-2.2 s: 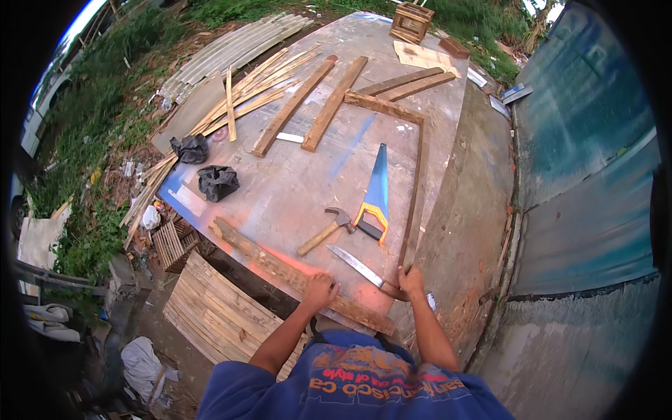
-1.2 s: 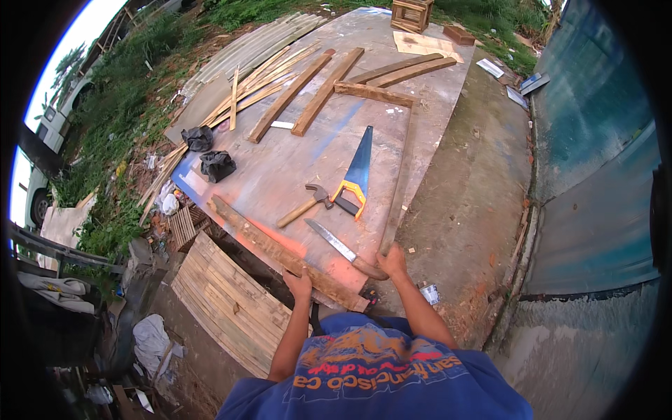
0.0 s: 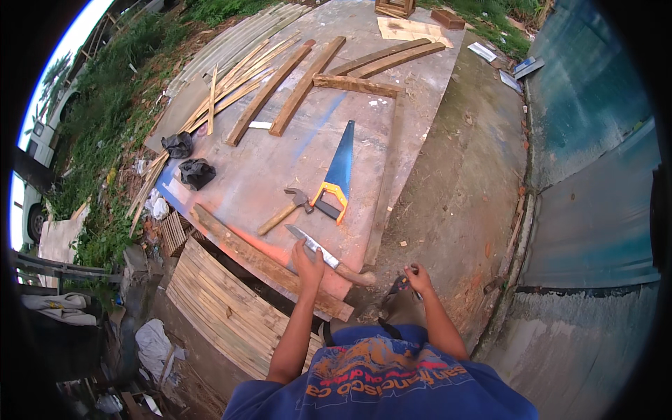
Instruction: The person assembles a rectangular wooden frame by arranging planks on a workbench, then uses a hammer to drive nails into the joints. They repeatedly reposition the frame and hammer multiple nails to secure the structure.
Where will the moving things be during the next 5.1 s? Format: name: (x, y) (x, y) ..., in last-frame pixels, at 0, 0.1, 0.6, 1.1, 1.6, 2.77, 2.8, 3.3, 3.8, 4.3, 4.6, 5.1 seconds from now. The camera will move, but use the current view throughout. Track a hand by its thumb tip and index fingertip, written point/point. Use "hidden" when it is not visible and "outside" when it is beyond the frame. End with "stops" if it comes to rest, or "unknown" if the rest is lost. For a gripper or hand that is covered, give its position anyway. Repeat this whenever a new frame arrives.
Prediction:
L-shaped wooden frame: (391, 168) (391, 168) (391, 168) (391, 168) (391, 168) (382, 189) (382, 189) (381, 192) (381, 194) (381, 200) (377, 207) (377, 207)
left hand: (319, 251)/(303, 240) (330, 241)/(315, 231) (379, 246)/(365, 234) (387, 215)/(372, 208) (394, 168)/(383, 158) (412, 129)/(396, 127) (413, 127)/(397, 125) (412, 125)/(398, 125) (413, 123)/(398, 123) (403, 117)/(394, 126) (399, 129)/(393, 131) (391, 165)/(386, 167)
right hand: (403, 268)/(412, 266) (419, 276)/(427, 276) (463, 261)/(466, 262) (447, 167)/(448, 169) (425, 106)/(427, 109) (369, 116)/(369, 110) (371, 119)/(369, 112) (373, 117)/(369, 109) (371, 116)/(368, 107) (361, 113)/(358, 110) (374, 108)/(364, 95) (370, 109)/(357, 99)

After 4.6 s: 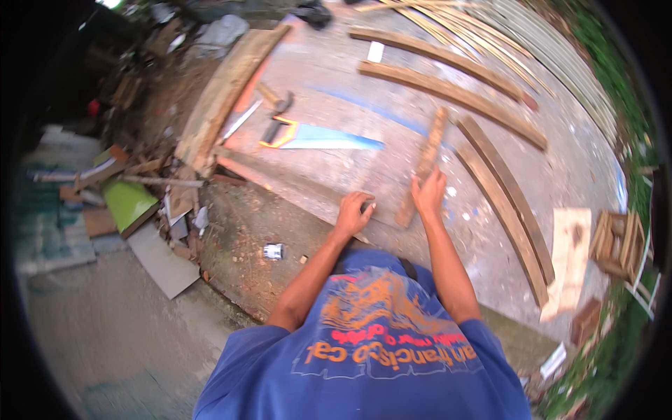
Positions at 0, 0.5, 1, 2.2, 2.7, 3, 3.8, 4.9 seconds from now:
L-shaped wooden frame: (313, 191) (313, 191) (313, 191) (313, 191) (313, 191) (313, 191) (313, 191) (318, 211)
long notched wooden plank: (233, 94) (233, 94) (233, 94) (212, 78) (245, 69) (276, 45) (386, 57) (354, 87)
left hand: (373, 206)/(372, 199) (306, 187)/(306, 182) (269, 143)/(267, 137) (209, 95)/(198, 84) (222, 78)/(225, 57) (250, 47)/(256, 26) (303, 118)/(321, 95) (332, 96)/(341, 77)
right hand: (414, 177)/(437, 165) (402, 169)/(418, 151) (365, 151)/(381, 136) (324, 116)/(343, 101) (295, 103)/(312, 65) (299, 127)/(330, 109) (336, 68)/(358, 72) (447, 129)/(459, 124)

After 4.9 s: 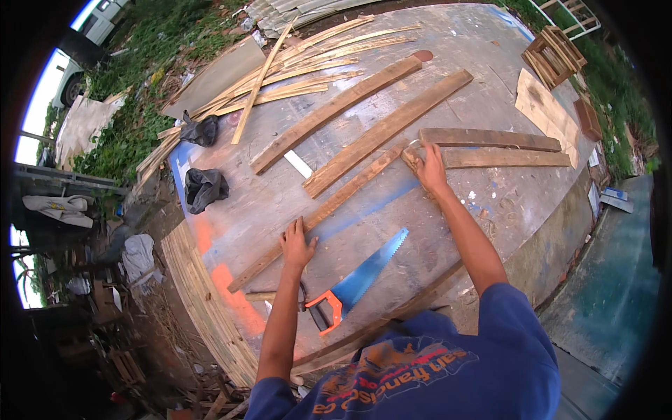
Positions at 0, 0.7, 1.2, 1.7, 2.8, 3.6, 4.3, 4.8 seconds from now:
L-shaped wooden frame: (404, 312) (416, 302) (410, 310) (414, 310) (416, 304) (409, 313) (412, 309) (411, 317)
long notched wooden plank: (320, 213) (322, 207) (325, 207) (327, 209) (337, 194) (318, 215) (316, 211) (306, 217)
left hand: (314, 239)/(299, 217) (387, 171)/(379, 151) (386, 165)/(378, 152) (394, 172)/(382, 158) (403, 171)/(392, 158) (302, 212)/(303, 235) (298, 210)/(285, 228) (291, 209)/(269, 230)
right hand: (418, 160)/(421, 145) (441, 216)/(450, 197) (443, 226)/(448, 203) (441, 212)/(447, 189) (402, 167)/(403, 149) (404, 164)/(400, 145) (413, 152)/(410, 134) (421, 149)/(418, 131)

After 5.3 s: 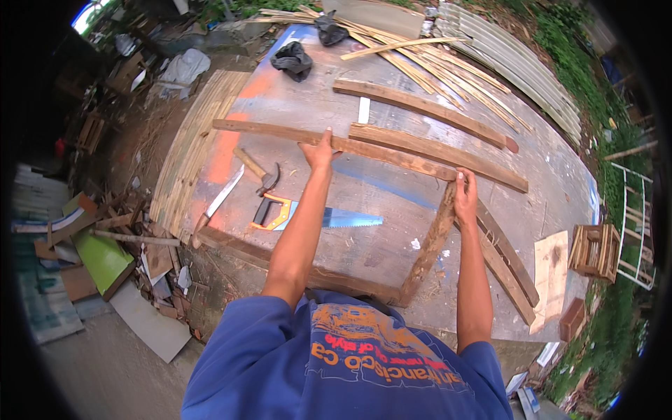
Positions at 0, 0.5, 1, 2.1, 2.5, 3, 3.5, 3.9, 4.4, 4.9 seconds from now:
L-shaped wooden frame: (328, 279) (326, 276) (321, 281) (356, 315) outside (335, 336) (403, 178) (442, 203) (436, 250) (188, 240)
long notched wooden plank: (338, 144) (343, 148) (337, 154) (321, 148) (321, 148) (321, 148) (321, 148) (311, 149) (250, 136) (157, 144)
left hand: (331, 130)/(311, 132) (332, 135)/(314, 141) (323, 162)/(313, 161) (343, 312)/(347, 294) (389, 396)/(414, 355) (287, 221)/(289, 217) (287, 173)/(281, 151) (325, 163)/(323, 141) (271, 143)/(261, 129) (168, 166)/(161, 169)
right hand: (460, 175)/(459, 170) (451, 174)/(450, 168) (435, 195)/(444, 192) (430, 310)/(446, 306) (604, 383)/(631, 322) (417, 209)/(509, 137) (407, 183)/(436, 130) (445, 216)/(478, 176) (469, 232)/(532, 199) (254, 216)/(299, 166)

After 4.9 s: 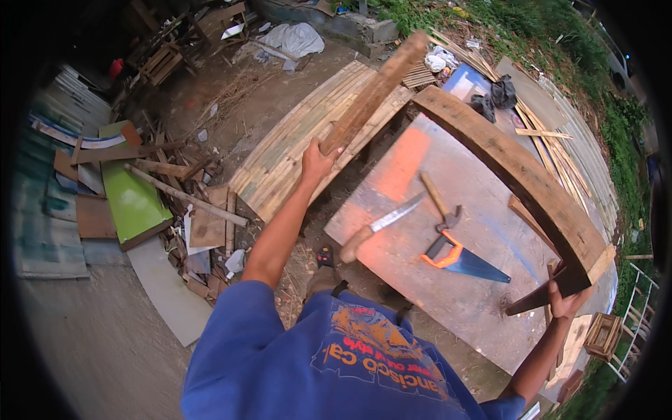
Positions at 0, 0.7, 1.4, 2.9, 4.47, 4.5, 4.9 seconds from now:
L-shaped wooden frame: (541, 297) (402, 167) (386, 125) (359, 121) (300, 118) (296, 117) (289, 117)
long notched wooden plank: (352, 121) (275, 162) (284, 125) (310, 144) (305, 165) (305, 165) (293, 155)
left hand: (341, 151)/(321, 147) (295, 168)/(284, 169) (281, 147)/(280, 136) (321, 158)/(318, 158) (292, 158)/(283, 153) stops
right hand: (550, 282)/(575, 259) (426, 166)/(446, 126) (416, 146)/(436, 118) (398, 154)/(431, 128) (329, 154)/(340, 129) (326, 153)/(336, 128) (317, 150)/(324, 126)

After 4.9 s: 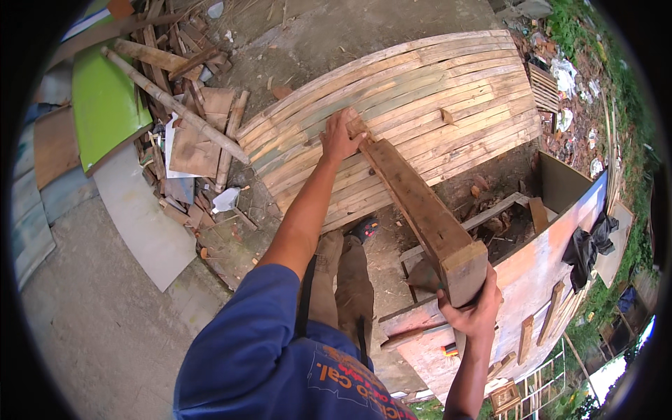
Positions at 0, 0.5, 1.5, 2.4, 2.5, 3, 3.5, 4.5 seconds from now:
L-shaped wooden frame: (454, 252) (510, 330) (525, 406) hidden hidden (566, 369) (527, 318) (516, 278)
long notched wooden plank: (362, 136) (396, 183) (396, 186) (496, 239) (499, 239) (377, 138) (310, 116) (449, 277)
left hand: (361, 132)/(342, 109) (383, 126)/(355, 127) (411, 146)/(387, 124) unknown
right hand: (443, 290)/(478, 253) (477, 352)/(515, 336) (483, 397)/(509, 398) unknown

